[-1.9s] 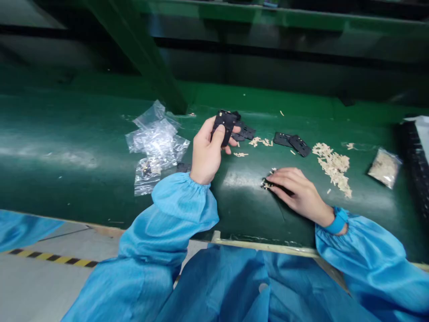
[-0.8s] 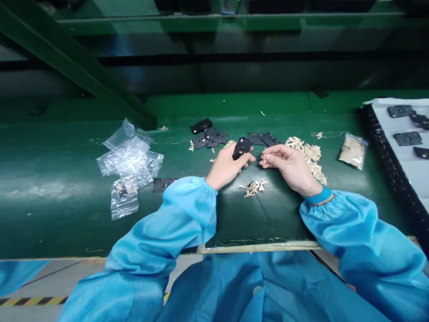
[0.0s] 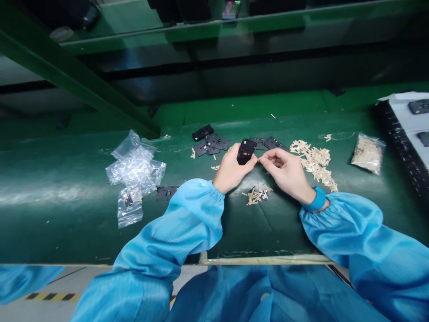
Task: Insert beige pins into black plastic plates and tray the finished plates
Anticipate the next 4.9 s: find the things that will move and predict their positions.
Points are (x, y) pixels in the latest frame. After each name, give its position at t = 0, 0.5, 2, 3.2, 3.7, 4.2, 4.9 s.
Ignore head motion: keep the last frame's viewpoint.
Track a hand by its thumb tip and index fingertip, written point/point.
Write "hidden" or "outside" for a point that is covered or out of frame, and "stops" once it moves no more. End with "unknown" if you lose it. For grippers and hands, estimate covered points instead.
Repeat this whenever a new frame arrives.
black plastic plate: (246, 151) (245, 151) (245, 158) (239, 162) (238, 162) (236, 163) (255, 166)
right hand: (260, 160)/(262, 161) (260, 162)/(262, 163) (260, 163)/(262, 165) (255, 167)/(254, 166) (261, 157)/(265, 157) (256, 165)/(259, 167) (264, 162)/(264, 165)

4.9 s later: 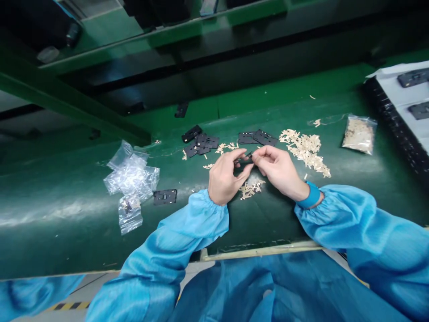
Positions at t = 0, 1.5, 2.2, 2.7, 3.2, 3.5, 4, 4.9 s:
small beige pin: (251, 157) (251, 165) (251, 167) (249, 169) (249, 170) (249, 170) (249, 161) (248, 154)
left hand: (248, 165)/(242, 150) (243, 154)/(235, 154) (242, 161)/(238, 157) (242, 162)/(240, 157) (243, 162)/(240, 159) (244, 163)/(242, 159) (240, 158)/(236, 157) (244, 159)/(242, 162)
right hand: (252, 156)/(253, 159) (253, 168)/(256, 168) (255, 171)/(257, 171) (254, 169)/(258, 172) (253, 169)/(258, 172) (252, 169)/(257, 172) (252, 158)/(252, 166) (256, 150)/(251, 157)

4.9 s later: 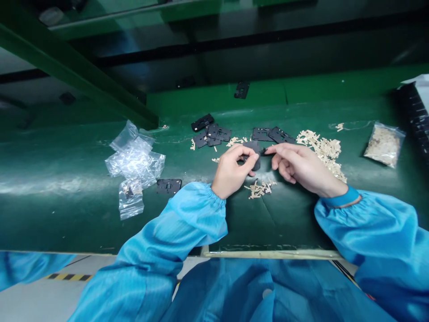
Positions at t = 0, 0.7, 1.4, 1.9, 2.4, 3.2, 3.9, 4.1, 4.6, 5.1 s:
small beige pin: (264, 152) (265, 155) (266, 158) (267, 158) (271, 154) (267, 159) (268, 165) stops
left hand: (259, 157)/(256, 160) (255, 158)/(251, 160) (262, 155)/(262, 160) (265, 158)/(263, 159) (263, 156)/(259, 160) (261, 154)/(261, 154) (255, 159)/(258, 150) stops
right hand: (274, 148)/(266, 156) (263, 150)/(255, 162) (265, 160)/(269, 160) (267, 159)/(271, 161) (271, 153)/(271, 153) (268, 159)/(271, 161) (269, 166)/(273, 167) (269, 167)/(273, 167) (267, 168)/(271, 167) (271, 166)/(271, 165)

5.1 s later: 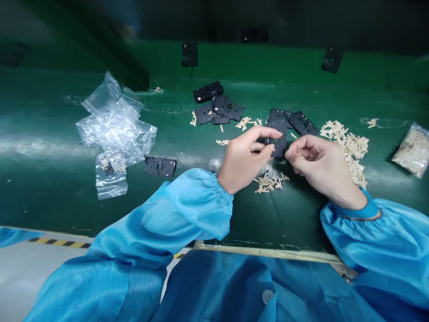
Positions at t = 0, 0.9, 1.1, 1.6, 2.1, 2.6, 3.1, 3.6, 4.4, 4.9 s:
black plastic plate: (277, 140) (277, 140) (277, 140) (280, 138) (287, 135) (297, 137) (303, 141) (292, 139) (284, 135) (283, 135)
small beige pin: (284, 156) (285, 156) (285, 156) (285, 156) (288, 150) (291, 153) (296, 155) (292, 158) (287, 154) (287, 154)
left hand: (269, 148)/(279, 137) (270, 147)/(279, 136) (271, 147)/(278, 136) (272, 147)/(277, 135) (276, 144)/(271, 133) (281, 146)/(270, 137) (286, 151)/(271, 139) (285, 149)/(273, 135) (278, 146)/(272, 135) (279, 144)/(272, 134)
right hand: (286, 158)/(288, 157) (285, 157)/(290, 156) (285, 157)/(291, 156) (285, 155)/(290, 156) (289, 150)/(292, 152) (291, 153)/(295, 159) (299, 153)/(296, 162) (293, 159)/(295, 159) (291, 148)/(289, 155) (291, 150)/(288, 155)

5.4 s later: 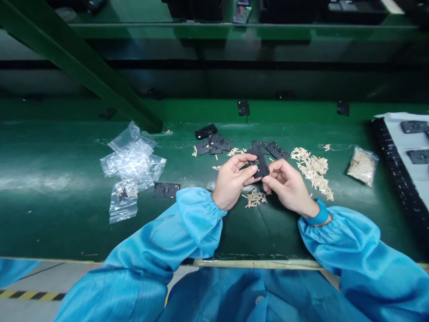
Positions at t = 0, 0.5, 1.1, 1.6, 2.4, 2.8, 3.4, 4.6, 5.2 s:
black plastic plate: (259, 164) (257, 164) (298, 115) (313, 104) (316, 117) stops
black plastic plate: (243, 108) (243, 108) (243, 108) (243, 108) (252, 106) (227, 185) (212, 168) (222, 166) (238, 174)
small beige pin: hidden hidden hidden hidden hidden hidden hidden (248, 186) (256, 179)
left hand: (260, 168)/(254, 161) (258, 166)/(251, 159) (257, 163)/(260, 161) (255, 164)/(260, 162) (250, 157)/(253, 156) (258, 169)/(251, 155) (249, 152)/(240, 152) (240, 161)/(241, 146) (243, 189)/(243, 189)
right hand: (263, 177)/(269, 175) (261, 174)/(267, 173) (300, 122)/(303, 129) (313, 110)/(318, 108) (263, 115)/(270, 119) (259, 177)/(266, 186) (255, 192)/(252, 192) (250, 187)/(249, 189) (259, 177)/(258, 181)

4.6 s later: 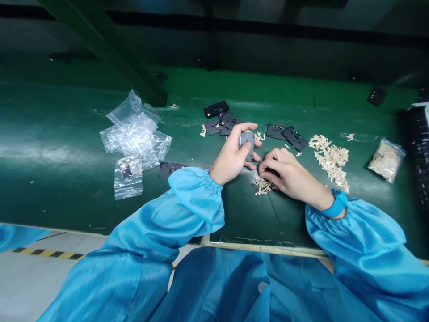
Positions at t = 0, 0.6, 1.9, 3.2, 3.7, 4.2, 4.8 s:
black plastic plate: (247, 146) (255, 158) (256, 151) (255, 151) (256, 151) (253, 146) (271, 160)
small beige pin: (259, 173) (269, 165) (269, 161) (268, 158) (268, 158) (264, 154) (272, 167)
left hand: (254, 144)/(256, 128) (253, 175)/(253, 175) (263, 159)/(267, 160) (264, 160)/(266, 163) (265, 160)/(264, 165) (259, 155)/(262, 157) (267, 170)/(269, 159)
right hand: (262, 173)/(260, 175) (272, 163)/(271, 167) (269, 163)/(272, 165) (273, 165)/(267, 161) (273, 165)/(267, 162) (293, 150)/(288, 155) (274, 164)/(274, 176)

